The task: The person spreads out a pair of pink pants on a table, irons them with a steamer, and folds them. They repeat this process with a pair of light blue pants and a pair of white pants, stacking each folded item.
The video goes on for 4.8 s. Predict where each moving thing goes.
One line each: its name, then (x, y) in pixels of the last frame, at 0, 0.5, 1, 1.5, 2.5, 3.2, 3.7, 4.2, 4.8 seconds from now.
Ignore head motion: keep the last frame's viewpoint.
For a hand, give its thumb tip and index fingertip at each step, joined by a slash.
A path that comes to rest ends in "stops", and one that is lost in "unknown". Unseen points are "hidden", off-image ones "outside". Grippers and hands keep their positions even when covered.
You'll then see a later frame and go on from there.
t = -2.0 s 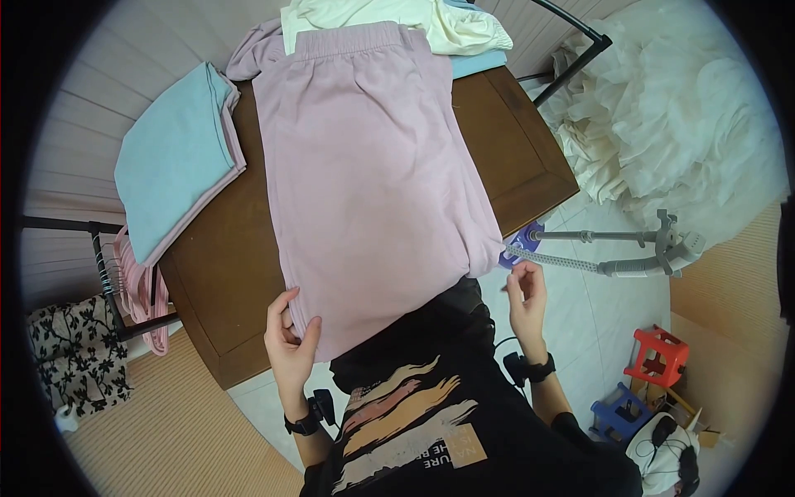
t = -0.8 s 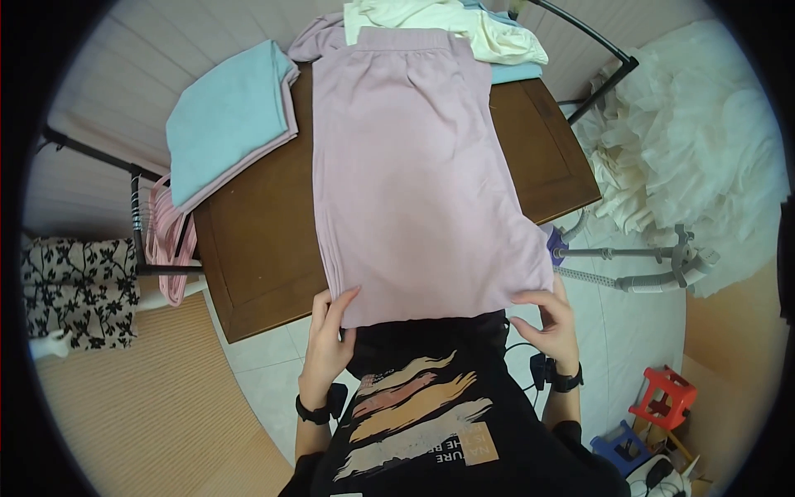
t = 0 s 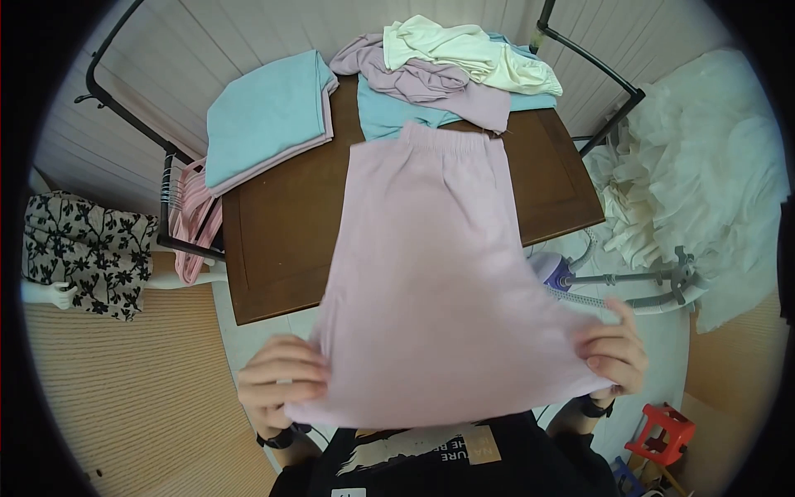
pink pants: (435, 286) (434, 219) (430, 223) (432, 224) (256, 87) (261, 110) (261, 111) (265, 105) (268, 108)
left hand: (314, 406)/(323, 391) (316, 200)/(315, 189) (328, 294)/(334, 308) (360, 296)/(367, 305) (199, 154)/(207, 164) (206, 175)/(204, 180) (201, 176)/(199, 178) (214, 167)/(212, 165) (266, 197)/(253, 156)
right hand: (596, 380)/(593, 361) (558, 169)/(561, 151) (545, 252)/(540, 263) (515, 272)/(516, 279) (307, 89)/(309, 98) (313, 112)/(321, 111) (317, 120)/(322, 118) (288, 137)/(303, 98) (375, 104)/(371, 76)

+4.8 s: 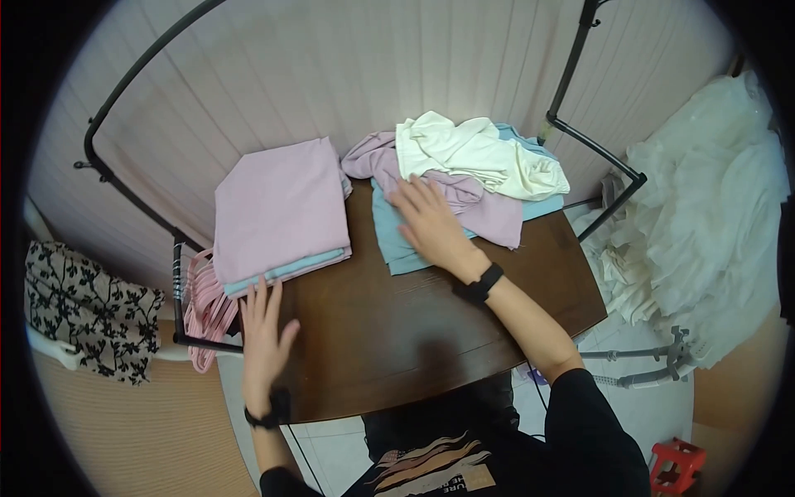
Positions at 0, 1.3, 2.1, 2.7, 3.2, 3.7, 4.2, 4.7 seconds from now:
white pants: (478, 153) (478, 154) (477, 249) (470, 268) (462, 263) (470, 260) (471, 267) (395, 309)
left hand: (291, 323)/(276, 282) (368, 380)/(365, 364) (391, 377)/(387, 330) (383, 403)/(375, 390) (384, 400)/(370, 384) (371, 386)/(357, 382) (383, 378)/(374, 353) (278, 448)/(256, 441)
right hand: (396, 231)/(391, 199) (534, 171)/(552, 160) (420, 417)/(405, 399) (423, 367)/(410, 343) (407, 357)/(405, 341) (399, 349)/(399, 335) (398, 371)/(388, 362) (434, 327)/(423, 322)

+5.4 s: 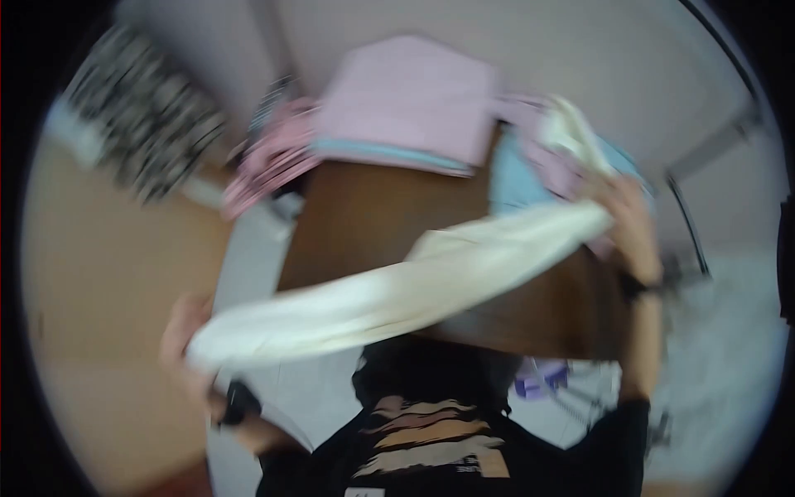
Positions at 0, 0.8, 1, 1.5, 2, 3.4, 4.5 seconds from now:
white pants: (416, 286) (478, 365) (482, 279) (479, 260) (464, 274) stops
garment steamer head: (663, 439) (663, 439) (663, 439) (663, 439) (663, 439) (612, 270) (634, 282)
left hand: (217, 348)/(206, 320) (254, 321)/(249, 299) (310, 221)/(304, 195) (326, 280)/(327, 255) (350, 261)/(355, 230) (306, 263)/(267, 239) (320, 268)/(281, 237)
right hand: (601, 213)/(595, 193) (738, 373)/(744, 356) (671, 267)/(680, 241) (598, 323)/(605, 300) (565, 337)/(591, 303) (603, 342)/(639, 315) (642, 330)/(656, 307)

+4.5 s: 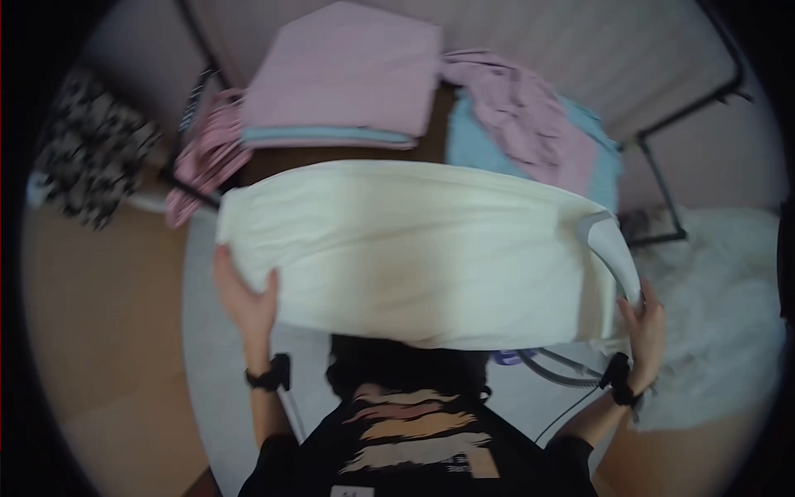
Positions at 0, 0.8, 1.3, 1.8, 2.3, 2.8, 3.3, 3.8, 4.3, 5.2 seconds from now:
white pants: (416, 251) (416, 251) (416, 251) (416, 251) (416, 251) (416, 251) (416, 251) (416, 251) (418, 250) (398, 276)
garment steamer head: (611, 252) (571, 259) (422, 246) (489, 289) (553, 270) (441, 317) (657, 446) (652, 408) stops
left hand: (269, 271)/(222, 246) (277, 293)/(217, 247) (284, 306)/(215, 254) (285, 316)/(231, 249) (293, 319)/(236, 251) (282, 320)/(237, 257) (264, 239)/(239, 226) (252, 241)/(231, 225) (229, 261)/(229, 270) (146, 290)/(160, 278)
right hand: (623, 303)/(636, 278) (587, 309)/(603, 276) (478, 306)/(484, 254) (513, 336)/(518, 286) (579, 333)/(595, 294) (468, 351)/(468, 308) (622, 450)/(630, 441) (646, 409)/(640, 405) (614, 323)/(647, 320) (544, 277)/(565, 246)

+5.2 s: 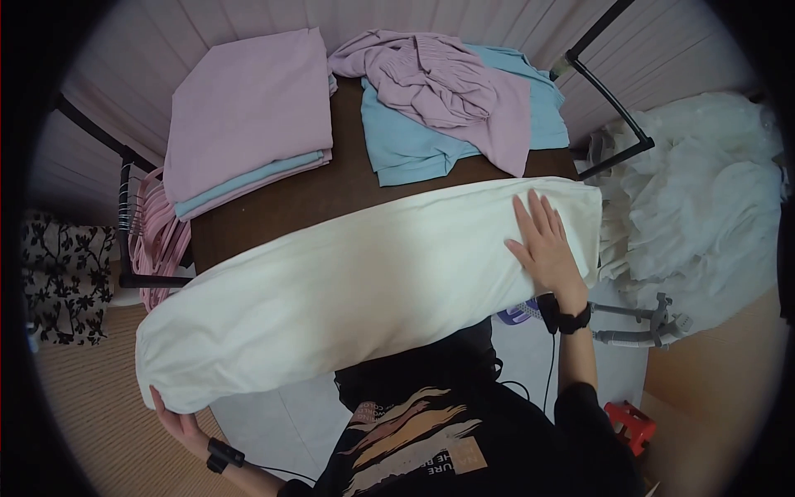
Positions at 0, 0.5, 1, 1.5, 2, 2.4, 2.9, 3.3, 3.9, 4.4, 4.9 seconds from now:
white pants: (379, 280) (367, 285) (428, 212) (423, 249) (483, 243) (425, 216) (393, 217) (400, 228) (397, 233) (403, 227) (404, 221)
left hand: (153, 386)/(161, 370) (143, 419)/(156, 399) (578, 332)/(582, 247) (376, 255)/(369, 217) (344, 313)/(334, 291) (371, 352)/(360, 350) (364, 349)/(363, 351) (358, 350)/(357, 355) stops
right hand: (513, 238)/(525, 198) (572, 217)/(582, 188) (635, 246)/(623, 227) (578, 239)/(599, 225) (627, 223)/(644, 171) (555, 134)/(564, 87) (514, 313)/(487, 314) (528, 334)/(501, 328) (524, 337)/(532, 331) (513, 325)/(519, 322) (496, 325)/(508, 313)

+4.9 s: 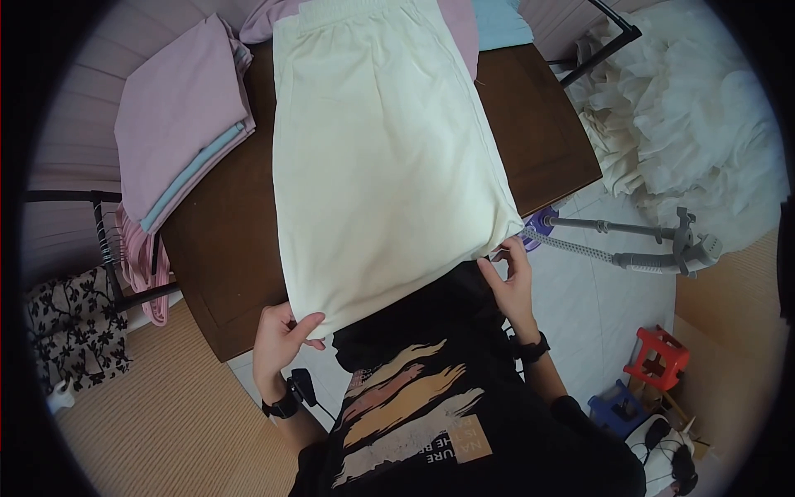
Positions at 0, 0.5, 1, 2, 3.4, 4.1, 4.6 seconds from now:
white pants: (385, 164) (389, 166) (387, 164) (403, 273) (389, 163) (388, 236) (112, 310)
left hand: (320, 314)/(322, 315) (318, 313)/(322, 313) (319, 314)/(322, 313) (297, 422)/(310, 418) (313, 247)/(309, 247) (326, 334)/(338, 328) (72, 354)/(69, 328)
right hand: (480, 261)/(492, 245) (491, 267)/(498, 247) (485, 271)/(487, 255) (572, 347)/(571, 339) (488, 214)/(500, 207) (502, 287)/(496, 251) (174, 75)/(211, 6)

